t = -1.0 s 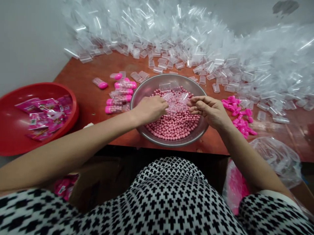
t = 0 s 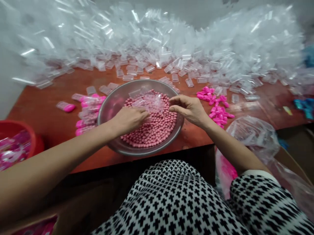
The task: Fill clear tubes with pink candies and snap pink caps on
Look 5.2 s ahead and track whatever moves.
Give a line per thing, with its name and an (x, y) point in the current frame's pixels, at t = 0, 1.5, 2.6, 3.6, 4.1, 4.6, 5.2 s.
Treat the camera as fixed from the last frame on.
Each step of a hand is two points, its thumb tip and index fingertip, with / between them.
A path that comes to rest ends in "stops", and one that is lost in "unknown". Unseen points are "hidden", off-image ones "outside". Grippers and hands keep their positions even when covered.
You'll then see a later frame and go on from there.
clear plastic tube: (146, 117) (155, 110) (157, 109) (151, 110) (153, 109) (155, 115) (101, 92)
pink flip cap: hidden (206, 109) (165, 103) (161, 102) (165, 105) (163, 110) (110, 86)
left hand: (148, 119)/(148, 119) (157, 115)/(158, 112) (159, 111)/(163, 108) (157, 107)/(161, 102) (158, 108)/(162, 105) (160, 114)/(163, 106) (110, 92)/(114, 89)
right hand: (168, 109)/(168, 106) (204, 104)/(205, 104) (164, 106)/(160, 97) (172, 116)/(168, 99) (171, 113)/(169, 102) (160, 108)/(155, 111) (159, 99)/(157, 98)

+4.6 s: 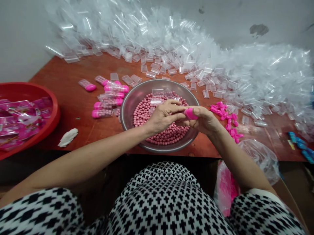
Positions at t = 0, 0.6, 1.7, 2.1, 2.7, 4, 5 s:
clear plastic tube: (182, 116) (137, 83) hidden hidden hidden hidden hidden
pink flip cap: (190, 114) (147, 79) hidden hidden hidden hidden hidden
clear plastic tube: hidden hidden hidden (172, 126) (188, 116) (175, 111) (169, 111)
pink flip cap: hidden hidden hidden (227, 143) (226, 126) (193, 106) (176, 104)
left hand: (186, 116)/(190, 110) (145, 85)/(148, 83) unknown
right hand: (191, 111)/(181, 113) (191, 103)/(184, 102) (222, 123)/(216, 121) (228, 145)/(224, 140) (225, 124)/(223, 126) (192, 114)/(189, 107) (180, 112)/(176, 106)

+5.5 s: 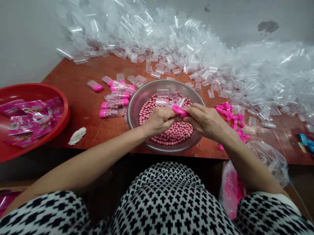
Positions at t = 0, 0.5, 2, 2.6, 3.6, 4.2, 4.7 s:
clear plastic tube: (175, 116) (178, 115) (169, 107) hidden hidden hidden hidden
pink flip cap: (180, 111) hidden (177, 99) hidden (134, 86) stops
clear plastic tube: hidden hidden hidden hidden (167, 122) (188, 111) (184, 114)
pink flip cap: hidden hidden hidden hidden (226, 129) (235, 120) (190, 112)
left hand: (180, 118)/(181, 121) (183, 118)/(182, 119) (175, 108)/(174, 108) (137, 79)/(136, 72) (167, 118)/(165, 123) (194, 117)/(186, 109) (190, 120)/(188, 115)
right hand: (184, 119)/(183, 117) (180, 121)/(170, 102) (169, 113)/(173, 92) (186, 110)/(189, 94) (231, 130)/(226, 127) (230, 122)/(232, 117) (190, 116)/(186, 106)

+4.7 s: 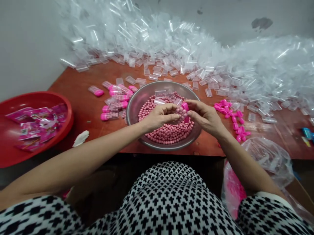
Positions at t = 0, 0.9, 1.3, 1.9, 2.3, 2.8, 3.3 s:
clear plastic tube: (179, 112) (177, 113) (177, 110) (173, 113) (172, 114) (172, 114) (165, 107)
pink flip cap: (185, 110) (190, 121) (193, 121) (184, 114) (180, 117) (181, 116) (181, 100)
left hand: (184, 117)/(183, 113) (177, 116)/(181, 113) (175, 113)/(177, 109) (176, 114)/(180, 112) (174, 114)/(178, 114) (173, 115)/(176, 117) (170, 100)/(171, 98)
right hand: (185, 113)/(181, 104) (189, 120)/(181, 110) (191, 121)/(183, 114) (182, 115)/(175, 107) (179, 117)/(173, 113) (179, 118)/(170, 110) (183, 110)/(180, 97)

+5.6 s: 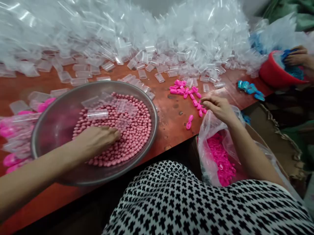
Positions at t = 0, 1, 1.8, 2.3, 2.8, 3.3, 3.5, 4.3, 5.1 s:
clear plastic tube: (118, 133) (129, 129) (106, 130) (108, 124) (99, 129) (100, 129) (102, 129) (99, 133) (95, 137)
pink flip cap: (201, 107) (147, 112) (126, 135) (135, 124) (112, 144) (110, 127) (112, 128) (104, 128) (103, 128)
left hand: (109, 135)/(115, 139) (135, 136)/(136, 127) (108, 135)/(116, 129) (109, 132)/(114, 128) (96, 136)/(106, 126) (106, 133)/(114, 124) (107, 133)/(114, 125) (107, 133)/(114, 128) (102, 135)/(106, 127)
right hand: (202, 103)/(199, 102) (145, 119)/(142, 112) (127, 136)/(99, 129) (134, 127)/(123, 120) (107, 135)/(104, 123) (98, 126)/(106, 114) (103, 131)/(107, 120) (98, 136)/(111, 132) (89, 125)/(100, 132)

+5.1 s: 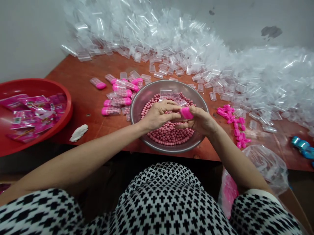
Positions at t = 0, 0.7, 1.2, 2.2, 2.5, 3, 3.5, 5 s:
clear plastic tube: (178, 116) (148, 83) hidden hidden hidden hidden hidden hidden
pink flip cap: (186, 113) (157, 77) hidden hidden hidden hidden hidden hidden
clear plastic tube: hidden hidden (166, 103) (185, 119) (190, 124) (197, 120) (191, 118) (175, 111)
pink flip cap: hidden hidden hidden hidden (239, 135) (237, 133) (222, 112) (181, 106)
left hand: (181, 117)/(184, 113) (156, 84)/(157, 78) (163, 102)/(163, 102) unknown
right hand: (190, 107)/(180, 114) (201, 92)/(189, 99) (194, 105)/(192, 105) (236, 124)/(231, 121) (240, 130)/(240, 131) (234, 133)/(236, 134) (221, 121)/(220, 113) (182, 116)/(179, 108)

